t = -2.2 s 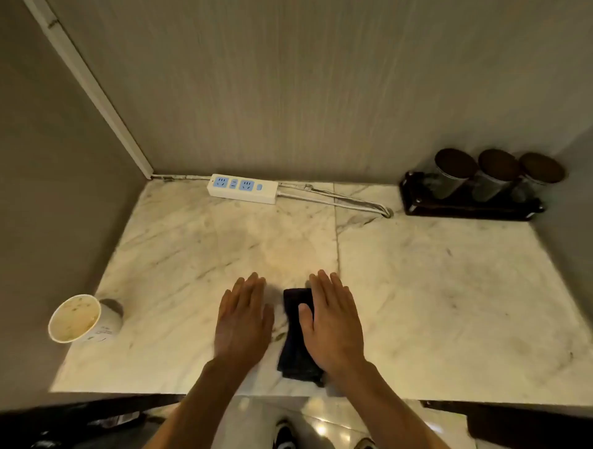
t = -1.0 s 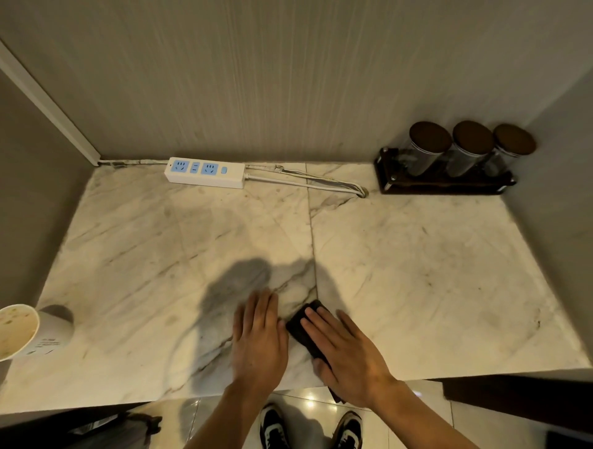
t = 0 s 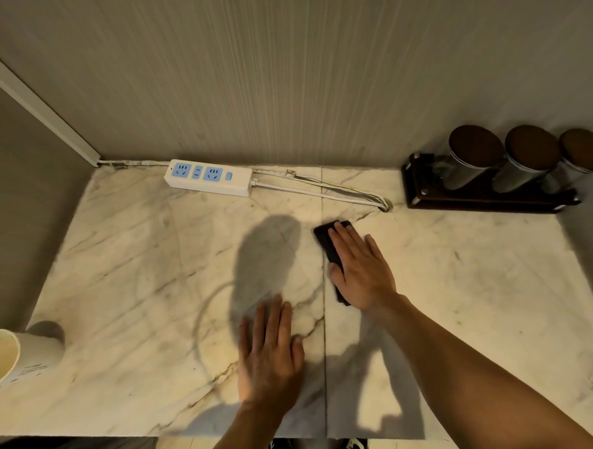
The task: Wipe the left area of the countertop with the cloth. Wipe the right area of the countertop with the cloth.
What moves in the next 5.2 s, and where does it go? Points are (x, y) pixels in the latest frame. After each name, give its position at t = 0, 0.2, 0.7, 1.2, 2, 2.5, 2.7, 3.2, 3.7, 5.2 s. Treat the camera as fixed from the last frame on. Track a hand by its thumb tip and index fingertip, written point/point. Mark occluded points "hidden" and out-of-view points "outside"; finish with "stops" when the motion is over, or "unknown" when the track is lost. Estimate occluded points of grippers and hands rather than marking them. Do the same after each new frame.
dark cloth: (334, 252) (337, 242) (354, 231) (375, 274) (382, 358) (388, 375) (393, 367) (392, 300) (395, 247) (438, 320)
left hand: (295, 333)/(285, 309) (296, 332)/(285, 307) (296, 334)/(285, 308) (296, 337)/(283, 305) (315, 338)/(306, 307) (350, 334)/(331, 301) (349, 333)/(330, 302) (347, 330)/(330, 302) (346, 334)/(330, 302) (351, 331)/(332, 299)
right hand: (332, 260)/(334, 226) (335, 244)/(342, 214) (350, 238)/(372, 216) (365, 280)/(398, 262) (368, 371)/(397, 345) (390, 395)/(388, 349) (401, 383)/(388, 339) (400, 314)/(388, 276) (396, 254)/(396, 220) (430, 331)/(459, 310)

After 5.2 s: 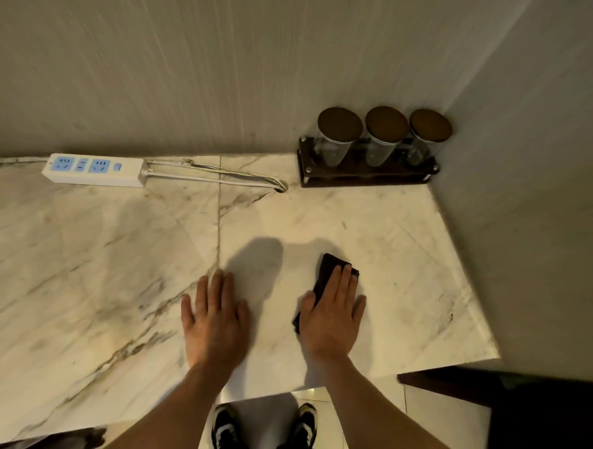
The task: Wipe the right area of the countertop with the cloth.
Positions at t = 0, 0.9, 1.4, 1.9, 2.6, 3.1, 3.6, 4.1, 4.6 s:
dark cloth: (322, 282) (347, 338) (348, 293) (345, 247) (348, 210) (360, 221) (373, 264) (382, 307) (394, 331)
left hand: (240, 301)/(226, 276) (299, 290)/(288, 266) (308, 290)/(290, 262) (307, 291)/(288, 265) (306, 291)/(287, 266) (305, 290)/(287, 266) (308, 289)/(289, 264) (308, 289)/(289, 264) (352, 283)/(336, 261)
right hand: (314, 292)/(342, 271) (350, 350)/(343, 310) (355, 304)/(341, 271) (348, 254)/(338, 223) (344, 212)/(354, 187) (355, 228)/(376, 208) (367, 270)/(393, 250) (373, 315)/(395, 290) (394, 346)/(391, 305)

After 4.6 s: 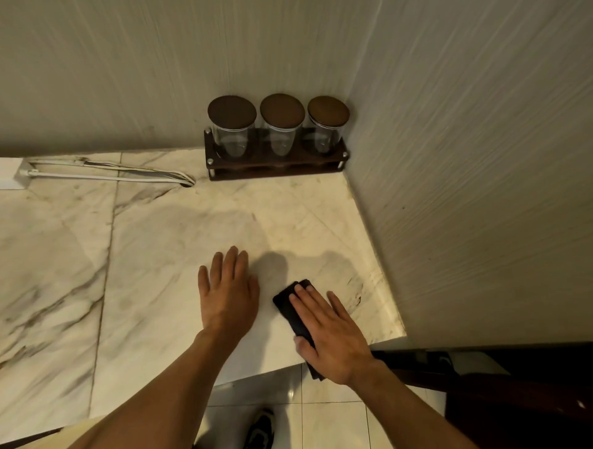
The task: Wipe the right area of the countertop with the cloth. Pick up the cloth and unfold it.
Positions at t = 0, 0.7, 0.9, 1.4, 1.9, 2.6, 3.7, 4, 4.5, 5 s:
dark cloth: (296, 319) (297, 256) (296, 237) (296, 200) (317, 193) (340, 242) (354, 356) (259, 390) outside (12, 376)
left hand: (251, 274)/(241, 254) (257, 277)/(242, 255) (257, 278)/(242, 256) (257, 275)/(242, 260) (256, 278)/(243, 258) (257, 274)/(243, 252) (234, 335)/(224, 300) (193, 341)/(187, 306) (32, 388)/(64, 383) outside
right hand: (296, 334)/(294, 293) (302, 266)/(292, 232) (298, 245)/(290, 213) (294, 202)/(300, 176) (312, 198)/(333, 182) (334, 249)/(359, 234) (344, 367)/(366, 337) (261, 393)/(280, 354) outside (38, 291)/(44, 336)

